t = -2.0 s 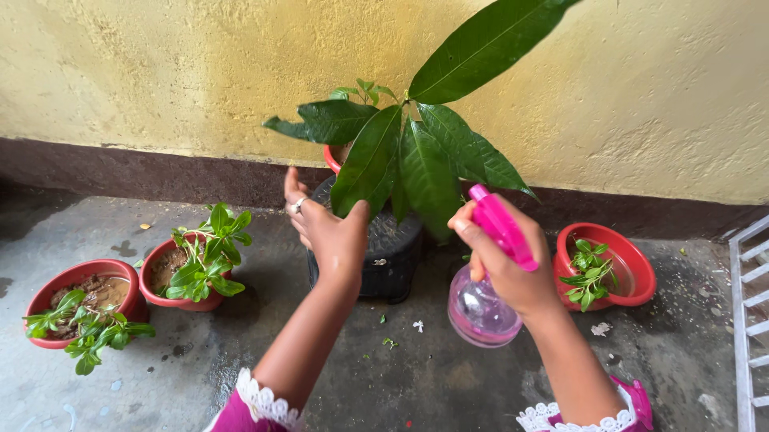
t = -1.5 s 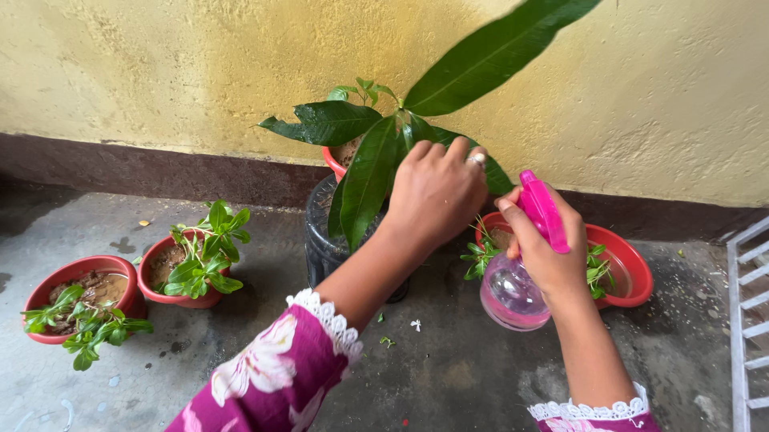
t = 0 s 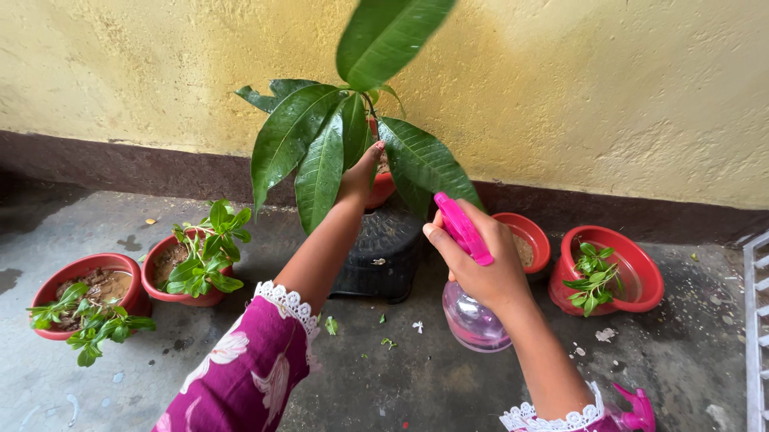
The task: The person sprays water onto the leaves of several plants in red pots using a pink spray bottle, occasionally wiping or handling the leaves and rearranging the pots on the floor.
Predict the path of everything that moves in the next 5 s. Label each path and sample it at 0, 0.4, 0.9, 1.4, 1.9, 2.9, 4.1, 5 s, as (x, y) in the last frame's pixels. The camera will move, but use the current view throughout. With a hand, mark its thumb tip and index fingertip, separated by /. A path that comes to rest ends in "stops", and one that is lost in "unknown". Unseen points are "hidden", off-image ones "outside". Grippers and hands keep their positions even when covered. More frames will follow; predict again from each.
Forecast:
clear spray bottle with pink trigger: (472, 286) (469, 293) (472, 292) (480, 291) (483, 292) (483, 260) (464, 288) (440, 285)
mango sapling in red pot: (358, 146) (361, 147) (366, 150) (379, 153) (376, 158) (410, 140) (388, 163) (377, 171)
left hand: (375, 143)/(362, 147) (372, 165)/(377, 175) (397, 153)/(401, 158) (421, 168)/(413, 167) (395, 160)/(388, 165) (420, 192)/(414, 170) (433, 65)/(439, 80) (323, 235)/(309, 190)
right hand: (426, 227)/(436, 234) (416, 232)/(430, 236) (420, 230)/(434, 236) (432, 233)/(445, 237) (437, 232)/(448, 236) (471, 210)/(469, 208) (436, 232)/(432, 230) (414, 235)/(413, 232)

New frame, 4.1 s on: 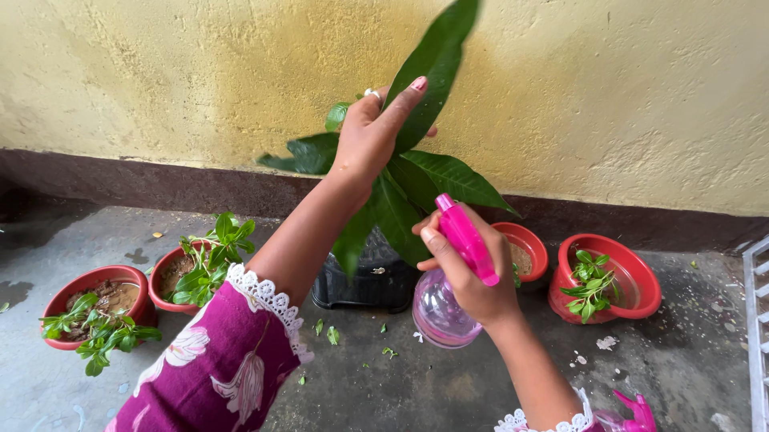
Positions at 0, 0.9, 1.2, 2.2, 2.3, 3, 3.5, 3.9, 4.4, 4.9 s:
clear spray bottle with pink trigger: (455, 280) (435, 279) (418, 311) (414, 310) (414, 310) (414, 305) (410, 312) (409, 312) (407, 317) (421, 299)
mango sapling in red pot: (384, 170) (376, 180) (362, 178) (378, 168) (380, 171) (376, 168) stops
left hand: (420, 84)/(427, 96) (327, 239)/(314, 198) (318, 240)/(313, 213) (356, 265)/(358, 253) (353, 265)/(355, 261) (329, 251)/(322, 256) (334, 247)/(336, 241) (340, 244)/(349, 242) (323, 223)/(322, 215) (326, 230)/(332, 219)
right hand: (428, 230)/(426, 229) (409, 234)/(409, 232) (380, 268)/(385, 273) (373, 279)/(383, 285) (372, 280)/(382, 284) (377, 276)/(379, 277) (371, 291)/(376, 293) (370, 295)/(381, 295) (368, 294)/(381, 296) (388, 271)/(392, 273)

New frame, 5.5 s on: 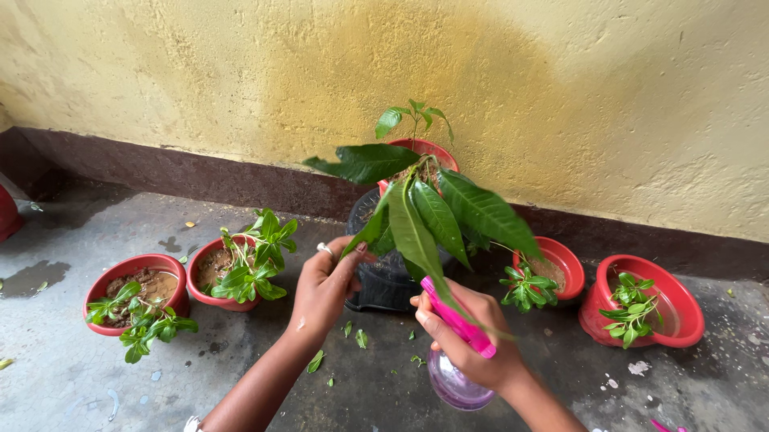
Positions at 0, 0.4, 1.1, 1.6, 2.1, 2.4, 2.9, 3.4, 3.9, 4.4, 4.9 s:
clear spray bottle with pink trigger: (461, 350) (457, 357) (509, 318) (507, 311) (523, 306) (468, 338) (476, 339) (477, 346) (461, 351) (476, 337) (474, 346)
left hand: (360, 250)/(371, 253) (361, 249)/(387, 249) (381, 270)/(365, 230) (365, 262)/(369, 239) (388, 276)/(378, 245) (409, 303)/(427, 241) (409, 275)/(422, 252) (342, 231)/(376, 233) (342, 234)/(382, 229) (333, 234)/(376, 232) (382, 268)/(395, 242)
right hand: (421, 315)/(421, 314) (412, 323)/(422, 327) (504, 264)/(494, 265) (511, 258)/(504, 255) (530, 254)/(520, 256) (460, 304)/(456, 300) (467, 304)/(459, 299) (448, 304)/(445, 307) (432, 315)/(430, 315) (463, 282)/(451, 288) (449, 298)/(444, 304)

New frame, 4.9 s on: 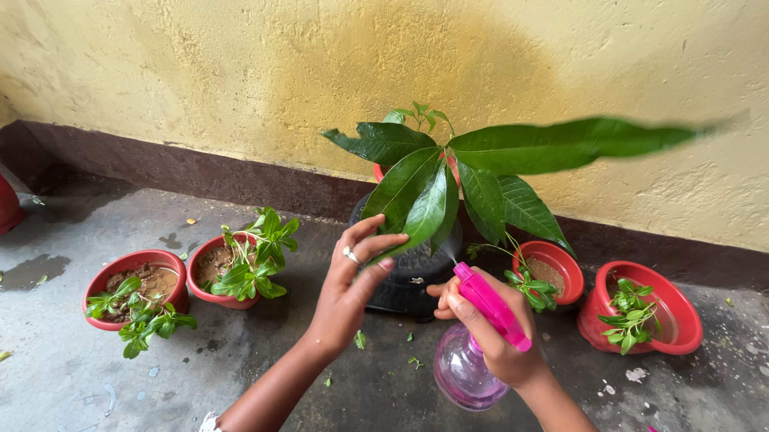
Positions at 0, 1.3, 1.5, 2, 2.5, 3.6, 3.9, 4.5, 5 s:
clear spray bottle with pink trigger: (478, 344) (473, 360) (487, 343) (506, 323) (543, 321) (519, 312) (508, 319) (455, 318) (438, 339)
mango sapling in red pot: (428, 182) (432, 190) (430, 192) (426, 184) (432, 185) (397, 169) (397, 169) (388, 165) (380, 172)
left hand: (388, 266)/(401, 241) (401, 274)/(404, 254) (402, 286)/(404, 265) (389, 284)/(380, 250) (406, 223)/(413, 222) (359, 210)/(364, 217) (224, 176)/(256, 171) (301, 218)/(318, 217) (348, 249)/(345, 238)
right hand: (454, 297)/(448, 303) (456, 319)/(448, 319) (467, 291)/(460, 295) (516, 271)/(508, 270) (572, 266)/(565, 259) (519, 271)/(512, 268) (503, 278)/(497, 272) (442, 281)/(437, 276) (408, 305)/(410, 301)

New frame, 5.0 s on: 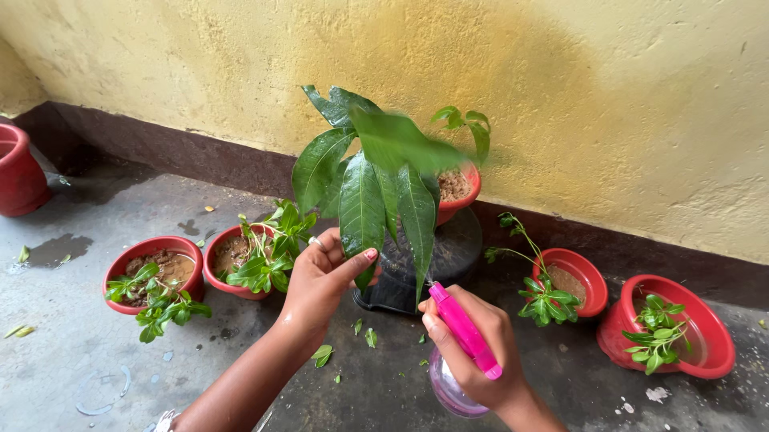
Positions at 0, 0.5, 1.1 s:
left hand: (369, 255)/(366, 242) (390, 244)/(392, 233) (410, 244)/(380, 233)
right hand: (430, 319)/(433, 315) (431, 320)/(427, 317) (439, 335)/(437, 331)

